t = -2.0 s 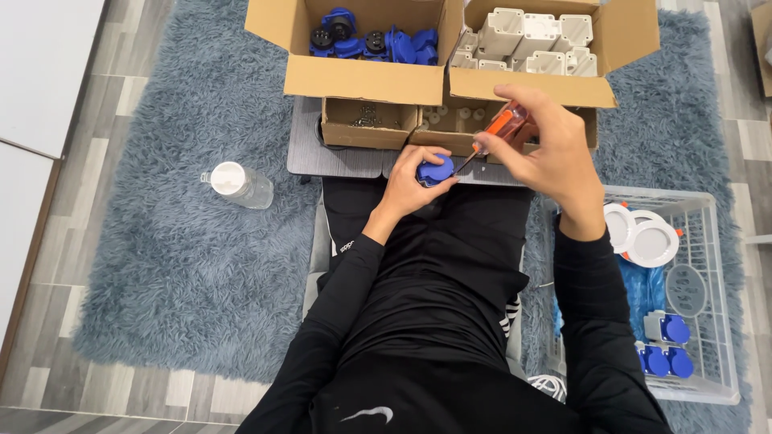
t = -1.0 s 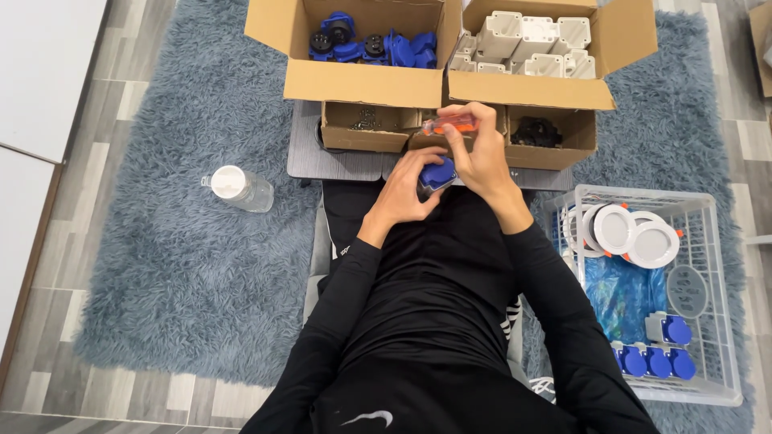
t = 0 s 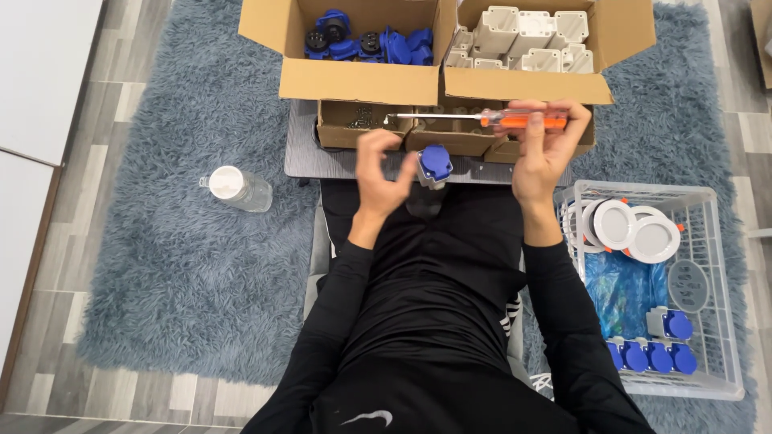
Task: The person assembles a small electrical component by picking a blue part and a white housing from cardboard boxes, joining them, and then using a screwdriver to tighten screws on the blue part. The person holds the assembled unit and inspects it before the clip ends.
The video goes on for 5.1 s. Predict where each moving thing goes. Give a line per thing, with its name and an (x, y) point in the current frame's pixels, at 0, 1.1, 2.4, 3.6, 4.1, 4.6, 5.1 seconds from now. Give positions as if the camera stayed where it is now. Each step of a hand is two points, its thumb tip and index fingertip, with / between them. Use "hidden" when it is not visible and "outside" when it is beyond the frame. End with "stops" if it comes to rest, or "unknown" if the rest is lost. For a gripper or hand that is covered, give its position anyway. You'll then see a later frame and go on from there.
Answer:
orange-handled screwdriver: (489, 118) (502, 127) (514, 135) (492, 118) (492, 117) (490, 118) (483, 123)
small metal screw: (387, 119) (393, 131) (399, 138) (450, 169) stops
left hand: (419, 155)/(400, 137) (381, 136)/(386, 126) (388, 142)/(392, 135) (447, 186)/(439, 154) stops
right hand: (540, 114)/(554, 104) (567, 121)/(577, 110) (555, 142)/(588, 120) (498, 120)/(512, 65) (492, 123)/(505, 60) (473, 113)/(500, 64) (495, 130)/(493, 68)

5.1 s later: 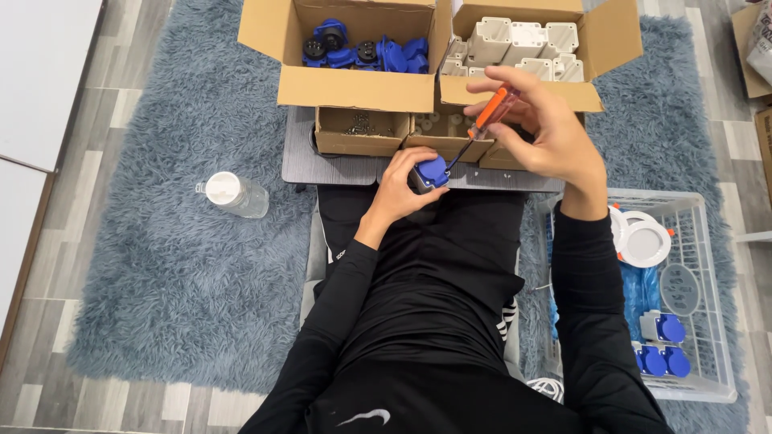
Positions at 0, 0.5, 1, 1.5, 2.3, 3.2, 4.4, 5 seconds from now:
right hand: (491, 132)/(489, 72) (465, 117)/(495, 72) (487, 141)/(485, 78) (457, 121)/(489, 68) (460, 119)/(486, 69) (455, 117)/(485, 69) (479, 142)/(476, 86) (490, 142)/(481, 85)

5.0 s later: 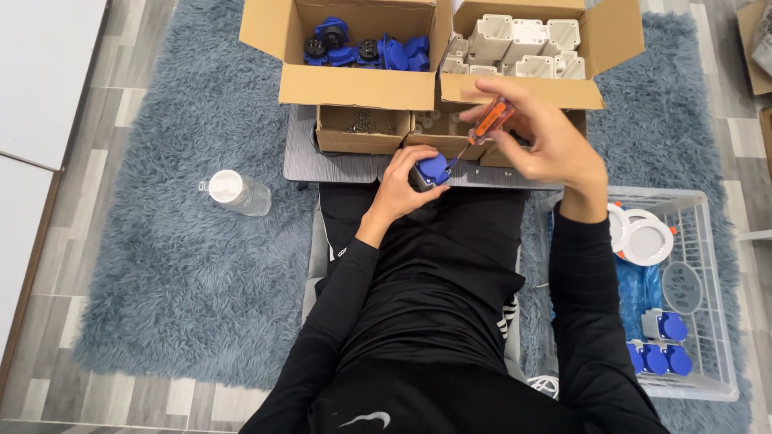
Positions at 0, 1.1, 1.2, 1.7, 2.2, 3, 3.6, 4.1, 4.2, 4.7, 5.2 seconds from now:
blue and white socket unit: (431, 172) (430, 173) (431, 173) (428, 174) (422, 190) (442, 216) (435, 216) (434, 214) (434, 215) (433, 213) (430, 219)
orange-handled screwdriver: (480, 129) (476, 125) (476, 127) (437, 218) (420, 258) (428, 250) stops
left hand: (444, 188)/(436, 157) (444, 188)/(436, 157) (444, 188)/(436, 157) (448, 189)/(437, 155) (427, 206)/(414, 167) (438, 241)/(436, 194) (425, 213)/(432, 200) (433, 235)/(433, 198) (433, 234)/(433, 197) (431, 235)/(429, 190) (424, 216)/(430, 209)
right hand: (491, 140)/(481, 83) (467, 111)/(500, 70) (464, 112)/(502, 70) (443, 205)/(438, 190) (393, 261)/(392, 243) (456, 220)/(455, 197) (439, 237)/(448, 206) (454, 223)/(452, 192) (451, 224)/(452, 192) (445, 230)/(456, 186) (435, 240)/(445, 205)

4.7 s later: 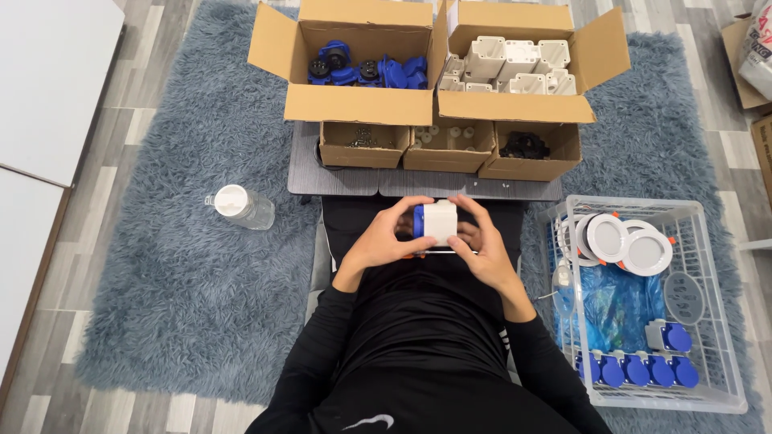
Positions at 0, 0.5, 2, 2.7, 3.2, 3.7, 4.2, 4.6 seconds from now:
left hand: (434, 245)/(431, 201) (426, 226)/(432, 220) (430, 234)/(431, 205) (432, 239)/(430, 200) (422, 222)/(431, 209) (433, 249)/(434, 203) (436, 244)/(436, 204) (433, 237)/(434, 204)
right hand: (448, 239)/(457, 197) (438, 249)/(447, 215) (437, 248)/(447, 203) (441, 242)/(452, 200) (435, 248)/(445, 212) (445, 238)/(448, 203) stops

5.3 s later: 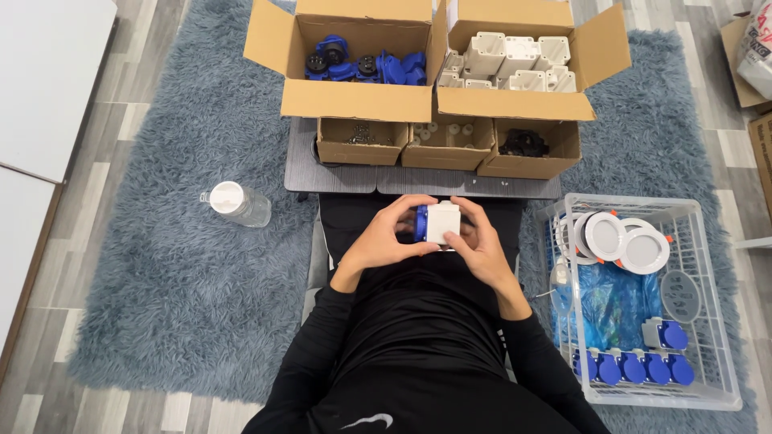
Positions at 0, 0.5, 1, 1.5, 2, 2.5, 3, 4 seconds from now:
blue and white socket unit: (438, 224) (436, 226) (438, 222) (435, 224) (439, 225) (438, 224) (432, 228) (537, 237)
left hand: (434, 249)/(435, 203) (435, 250)/(437, 209) (434, 245)/(433, 201) (432, 244)/(432, 202) (431, 243)/(432, 203) (431, 246)/(430, 198) (430, 250)/(429, 208) (453, 263)/(464, 229)
right hand: (446, 235)/(453, 198) (446, 241)/(449, 201) (443, 242)/(449, 204) (439, 242)/(447, 205) (443, 238)/(447, 207) (446, 237)/(454, 201) (425, 255)/(443, 212) (540, 251)/(550, 222)

